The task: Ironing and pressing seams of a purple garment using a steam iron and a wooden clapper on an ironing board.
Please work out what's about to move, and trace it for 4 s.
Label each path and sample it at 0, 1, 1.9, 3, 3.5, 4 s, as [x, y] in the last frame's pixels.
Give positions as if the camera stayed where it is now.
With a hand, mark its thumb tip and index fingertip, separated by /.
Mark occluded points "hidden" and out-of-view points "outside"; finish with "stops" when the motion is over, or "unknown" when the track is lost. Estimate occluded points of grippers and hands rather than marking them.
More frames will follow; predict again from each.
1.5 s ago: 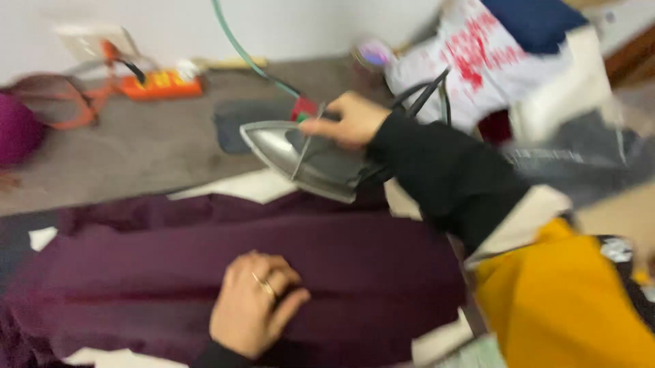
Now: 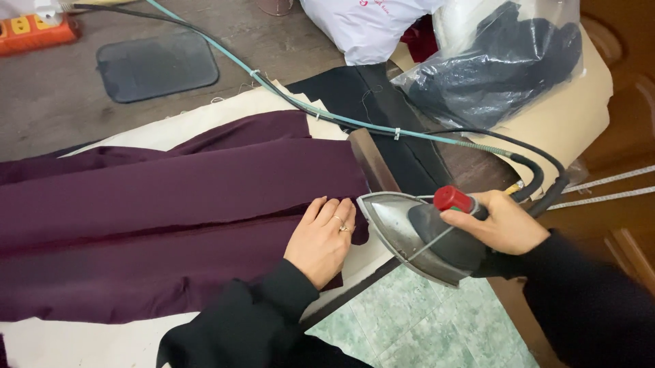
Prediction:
steam iron: [435, 233] [340, 222] [69, 254] outside [61, 266] [365, 209]
purple garment: [169, 225] [154, 235] stops
left hand: [355, 225]/[354, 205] [168, 255]/[156, 228] outside outside outside outside
right hand: [444, 213]/[465, 228] [339, 221]/[358, 208] [55, 251]/[128, 231] outside [19, 268]/[115, 231] [362, 206]/[377, 187]

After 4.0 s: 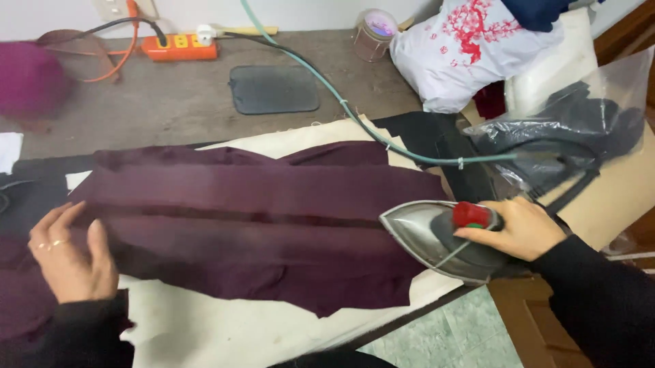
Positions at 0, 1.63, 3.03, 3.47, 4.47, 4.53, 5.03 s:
steam iron: [455, 237] [274, 95] stops
wooden clapper: [442, 184] [437, 203] [239, 180] [293, 219] [458, 198] [452, 196] [471, 242]
purple garment: [235, 223] [235, 223] [235, 223] [235, 223] [235, 223] [235, 223] [259, 228]
right hand: [459, 234]/[467, 221] [437, 218]/[452, 200] [230, 211]/[224, 158] [295, 246]/[289, 203] [452, 216]/[468, 197] [450, 217]/[463, 198] [428, 237]/[418, 254]

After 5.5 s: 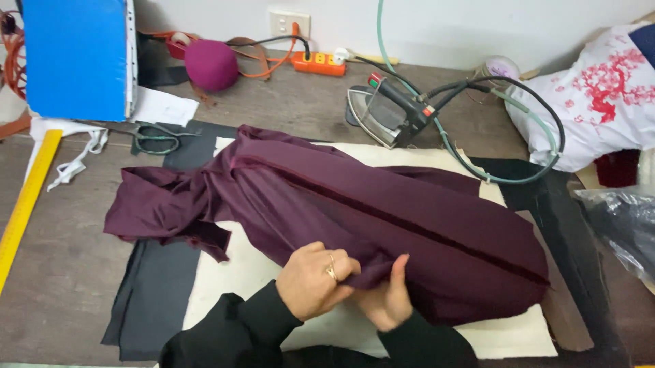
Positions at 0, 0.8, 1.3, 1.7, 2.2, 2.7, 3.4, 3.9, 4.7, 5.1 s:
purple garment: [348, 220] [398, 142] [417, 147] [373, 209] [361, 208] [386, 201] [350, 223] [367, 215] [365, 207] [361, 210]
left hand: [354, 287]/[354, 269] [174, 134]/[193, 107] [204, 77]/[220, 32] [208, 190]/[231, 163] [193, 138]/[202, 128] [190, 106]/[189, 113] [160, 198]/[180, 176] [231, 174]/[252, 148] [233, 166]/[250, 156] [223, 165]/[220, 154]
right hand: [407, 260]/[344, 254] outside outside [650, 342]/[610, 308] [637, 318]/[626, 305] outside [597, 362]/[598, 367] [557, 277]/[577, 256] [449, 239]/[456, 210] [447, 239]/[457, 209]

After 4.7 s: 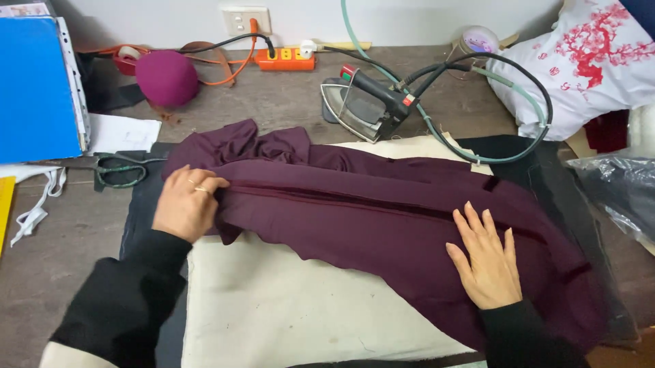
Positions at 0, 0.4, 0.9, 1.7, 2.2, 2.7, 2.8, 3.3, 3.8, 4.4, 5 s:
steam iron: [366, 104] [366, 104] [366, 104] [372, 104] [532, 220] [530, 257] [513, 250] [422, 226] [298, 205] [274, 207] [500, 216]
purple garment: [358, 215] [354, 217] [341, 210] [337, 222] stops
left hand: [208, 197]/[225, 183] [198, 195]/[193, 183] [291, 207]/[289, 166] [300, 200]/[291, 162] [331, 234]/[339, 211] [357, 240]/[356, 207] [353, 236]/[350, 204] [289, 228]/[284, 197] [200, 212]/[193, 195] [157, 232]/[154, 213] [246, 182]/[239, 162]
right hand: [451, 246]/[455, 212] [449, 246]/[455, 212] [500, 190]/[498, 169] [363, 82]/[384, 91] [553, 201]/[590, 219] [534, 246]/[541, 252] [518, 241]/[525, 243] [410, 217]/[448, 225] [259, 190]/[314, 193] [218, 198]/[283, 175] [493, 183]/[525, 205]

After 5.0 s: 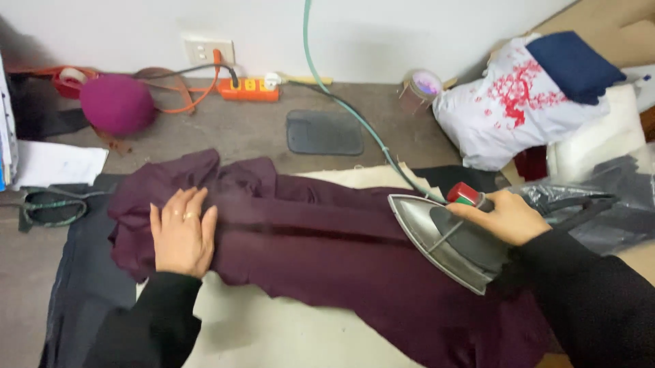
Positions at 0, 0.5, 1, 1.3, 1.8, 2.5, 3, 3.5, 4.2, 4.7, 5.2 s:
steam iron: [455, 237] [333, 140] [327, 138] stops
wooden clapper: hidden hidden hidden hidden [475, 223] [492, 261] [435, 218] [300, 226] [353, 228] [479, 251] [513, 242]
purple garment: [317, 245] [317, 245] [317, 245] [333, 253] [356, 257] [310, 249] stops
left hand: [213, 212]/[204, 191] [147, 246]/[135, 214] [236, 217]/[223, 189] [281, 222]/[277, 194] [292, 238]/[287, 210] [250, 259]/[242, 229] [208, 248]/[198, 221] [120, 289]/[107, 263] [202, 228]/[197, 203] [284, 230]/[273, 195] [283, 231]/[274, 195]
right hand: [448, 208]/[475, 226] [315, 118]/[344, 132] [419, 140]/[415, 133] [510, 272]/[519, 265] [483, 314]/[490, 331] [486, 281]/[496, 273] [451, 253]/[457, 214] [309, 251]/[306, 206] [354, 254]/[357, 208] [458, 277]/[463, 243] [492, 260]/[516, 251]

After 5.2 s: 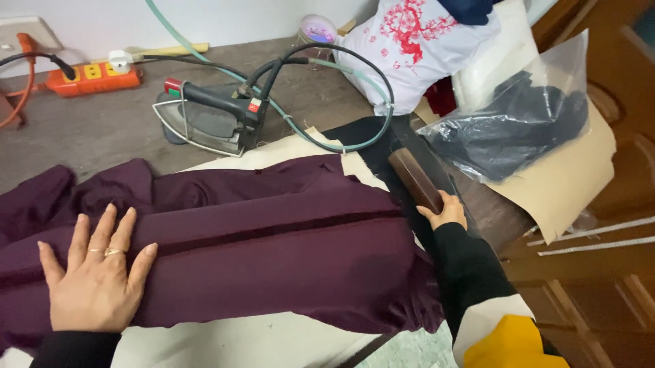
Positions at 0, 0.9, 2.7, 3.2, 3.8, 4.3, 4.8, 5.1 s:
wooden clapper: [426, 189] [409, 208] stops
purple garment: [220, 250] [230, 253] hidden [224, 276] [226, 269] [237, 271] [230, 276] [233, 272]
left hand: [153, 253]/[130, 213] outside unknown
right hand: [418, 208]/[439, 192] [433, 203]/[441, 215] [432, 211]/[429, 211] [372, 188]/[375, 192] [402, 200]/[398, 193] [374, 203]/[374, 182] [365, 209]/[358, 186] [353, 202]/[349, 183]

